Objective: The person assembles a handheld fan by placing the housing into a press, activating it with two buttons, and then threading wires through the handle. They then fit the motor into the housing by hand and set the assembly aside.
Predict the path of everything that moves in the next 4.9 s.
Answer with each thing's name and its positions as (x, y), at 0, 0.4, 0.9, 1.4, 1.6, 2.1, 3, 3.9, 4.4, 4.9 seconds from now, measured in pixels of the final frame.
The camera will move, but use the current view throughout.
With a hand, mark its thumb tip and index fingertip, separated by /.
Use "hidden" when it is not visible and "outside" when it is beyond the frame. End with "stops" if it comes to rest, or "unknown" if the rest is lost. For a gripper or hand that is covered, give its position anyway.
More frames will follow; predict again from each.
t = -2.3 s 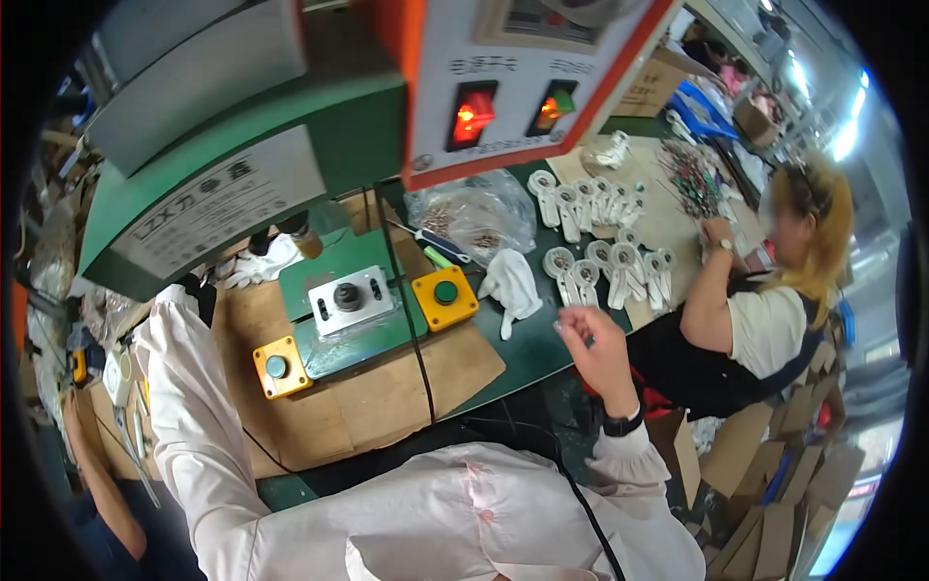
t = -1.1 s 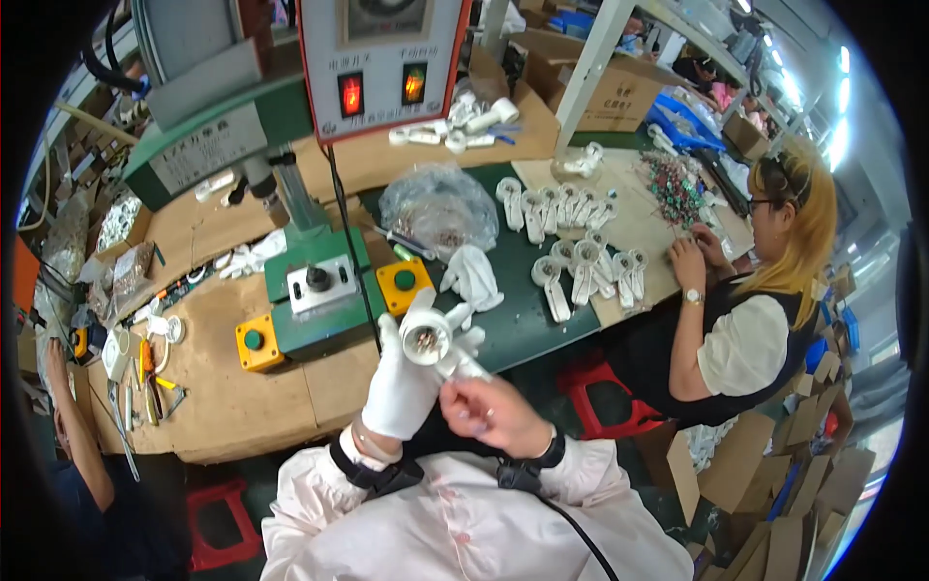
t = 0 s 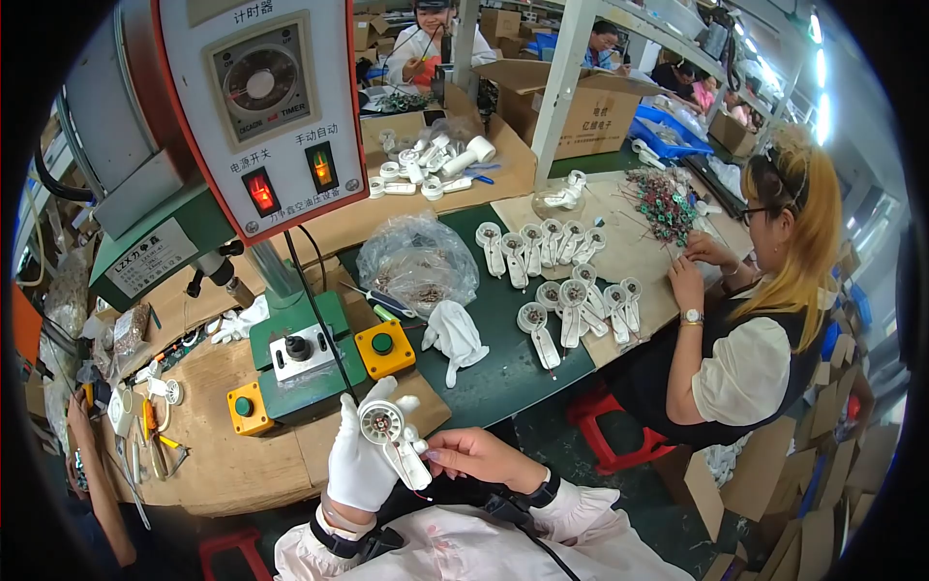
white fan housing with wires: (395, 440) (357, 462) (354, 491) (357, 488) (342, 479) (344, 471) (360, 480) (347, 484) (349, 483) (337, 479)
left hand: (337, 399)/(389, 384) (300, 425)/(344, 402) (301, 459)/(348, 444) (299, 463)/(343, 446) (285, 459)/(324, 432) (289, 462)/(327, 432) (297, 458)/(342, 441) (290, 458)/(332, 440) (295, 455)/(329, 446) (283, 455)/(314, 445)
right hand: (431, 454)/(418, 458) (404, 462)/(446, 421) (360, 475)/(346, 468) (367, 493)/(355, 485) (360, 511)/(349, 504) (357, 495)/(347, 492) (364, 483)/(356, 478) (349, 481)/(331, 472) (332, 496)/(305, 464) (314, 491)/(285, 455)

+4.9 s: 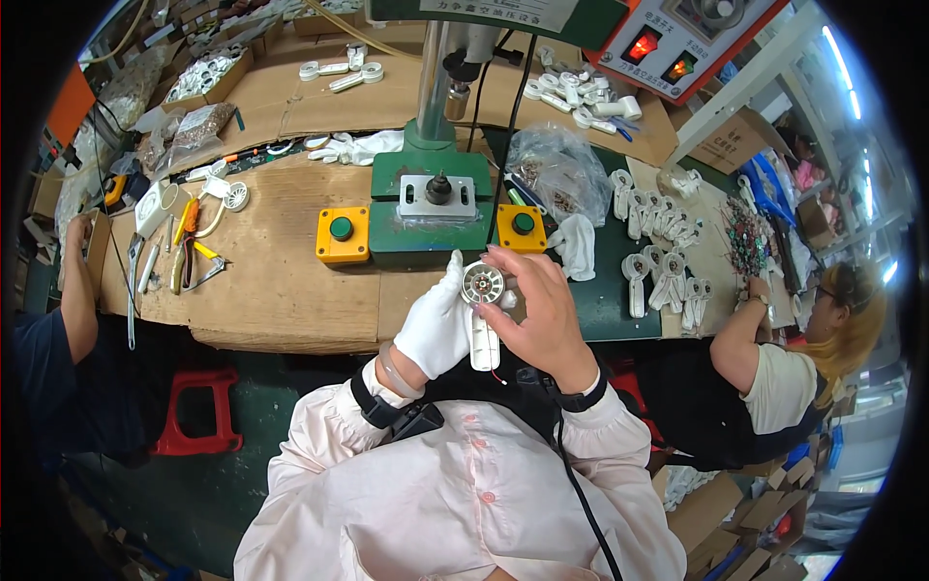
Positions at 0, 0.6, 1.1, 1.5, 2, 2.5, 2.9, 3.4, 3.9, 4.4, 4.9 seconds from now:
white fan housing with wires: (483, 311) (470, 306) (471, 305) (457, 210) (444, 196) stops
small metal bushing: hidden hidden hidden hidden hidden hidden hidden hidden (562, 181) (534, 161) (425, 147)
left hand: (450, 260)/(495, 261) (433, 252)/(477, 254) (435, 248)/(481, 254) (424, 236)/(458, 219) (433, 223)/(450, 210) (364, 238)/(332, 195) (375, 241)/(353, 202) (332, 248)/(309, 218) (321, 249)/(301, 219) unknown
right hand: (484, 309)/(492, 252) (466, 307)/(474, 250) (468, 302)/(476, 246) (451, 200)/(462, 142) (439, 182)/(441, 133) (542, 241)/(547, 202) (531, 237)/(534, 204) (567, 192)/(567, 190) (568, 184)/(570, 181) (545, 163)/(542, 163) (432, 147)/(435, 143)

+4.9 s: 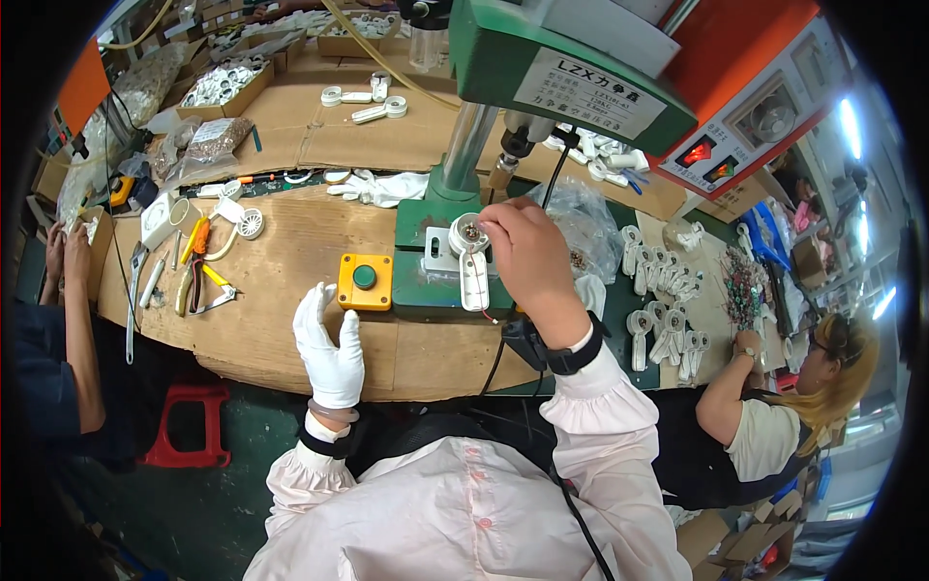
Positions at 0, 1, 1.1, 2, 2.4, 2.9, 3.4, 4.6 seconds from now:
white fan housing with wires: (472, 261) (472, 261) (472, 261) (472, 261) (472, 261) (477, 250) (372, 159) hidden
left hand: (350, 315)/(320, 286) (387, 314)/(365, 271) (387, 313)/(365, 270) (456, 301)/(446, 272) (485, 291)/(503, 280) (500, 283)/(513, 280) (370, 190)/(375, 193) (370, 235)/(383, 211)
right hand: (483, 225)/(486, 220) (542, 308)/(551, 278) (542, 307)/(552, 276) (559, 354)/(573, 333) (561, 353)/(573, 335) (559, 354)/(568, 340) (558, 357)/(564, 344) (656, 336)/(672, 331)

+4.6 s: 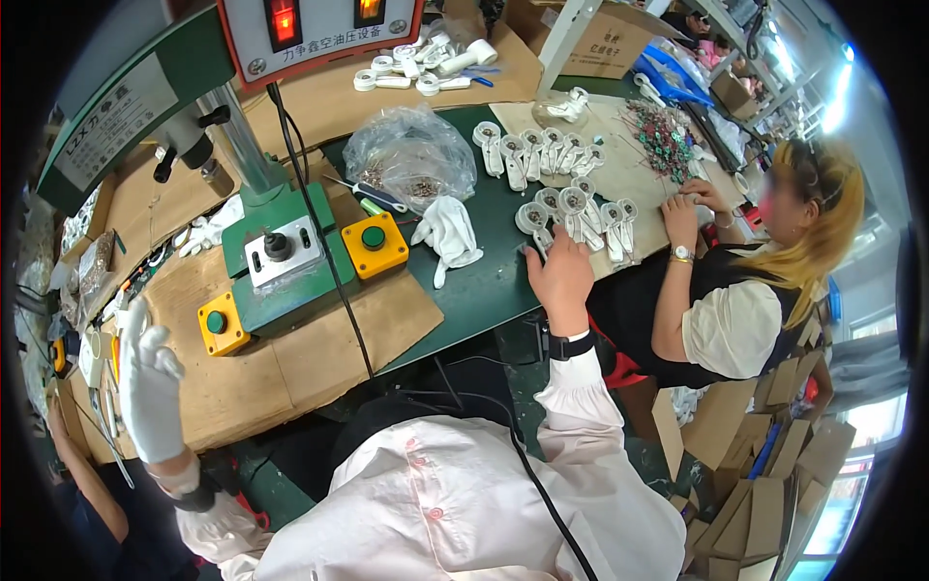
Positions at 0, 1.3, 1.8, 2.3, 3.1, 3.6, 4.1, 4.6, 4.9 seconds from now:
white fan housing with wires: (537, 228) (362, 374) (359, 380) (357, 382) (353, 380) (354, 378) (349, 384) stops
left hand: (129, 342)/(143, 304) (298, 372)/(335, 349) (299, 384)/(333, 352) (299, 381)/(333, 351) (339, 389)/(328, 344) stops
right hand: (531, 249)/(550, 234) (353, 370)/(342, 360) (341, 385)/(323, 374) stops

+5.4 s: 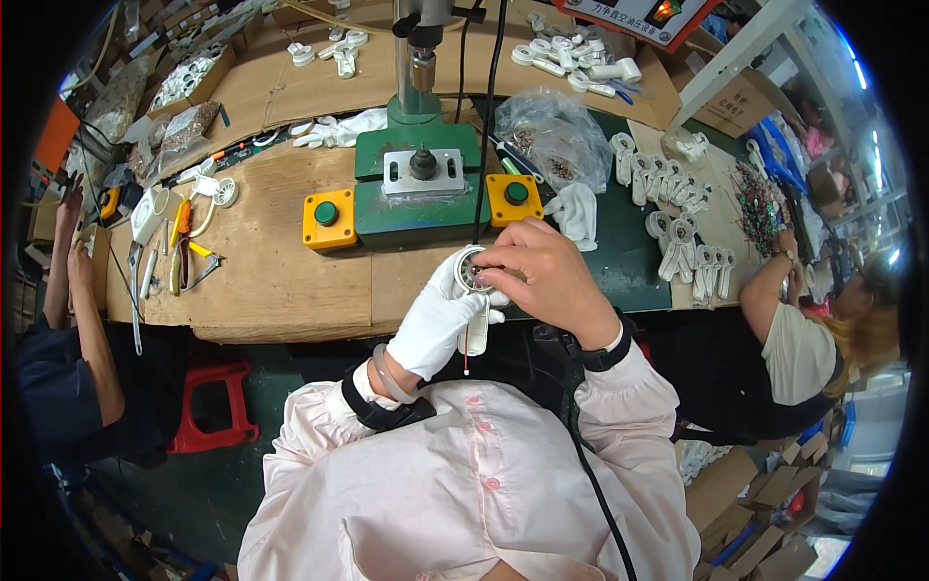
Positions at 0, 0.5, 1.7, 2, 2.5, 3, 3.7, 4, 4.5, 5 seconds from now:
white fan housing with wires: (473, 298) (474, 296) (427, 174) (427, 174) (424, 177) stops
left hand: (485, 293)/(488, 252) (482, 294)/(484, 253) (396, 179)/(418, 152) (392, 173)/(417, 159) (382, 194)/(413, 175) (340, 233)/(313, 197) (291, 247)/(265, 223) stops
right hand: (483, 280)/(481, 263) (483, 279)/(481, 262) (409, 167)/(399, 107) (404, 152)/(397, 100) (428, 147)/(423, 94) (502, 222)/(501, 187) (560, 168)/(562, 161) (560, 163)/(559, 158) (553, 172)/(549, 162) (553, 165)/(550, 158)

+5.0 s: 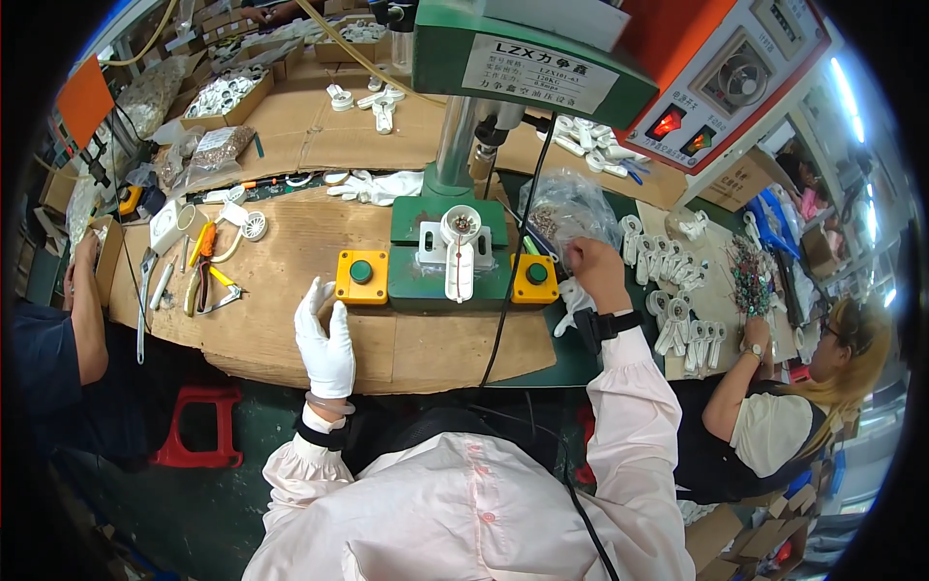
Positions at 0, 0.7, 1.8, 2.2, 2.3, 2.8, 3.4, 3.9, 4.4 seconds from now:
small metal bushing: (566, 253) (460, 214) (449, 213) (439, 222) (440, 222) hidden hidden hidden hidden
right hand: (575, 252)/(572, 245) (468, 217)/(467, 208) (453, 212)/(455, 209) (447, 218)/(447, 212) (449, 219)/(446, 212) (531, 285)/(536, 256) (554, 321)/(566, 296) (571, 342)/(581, 326) (574, 341)/(583, 325)

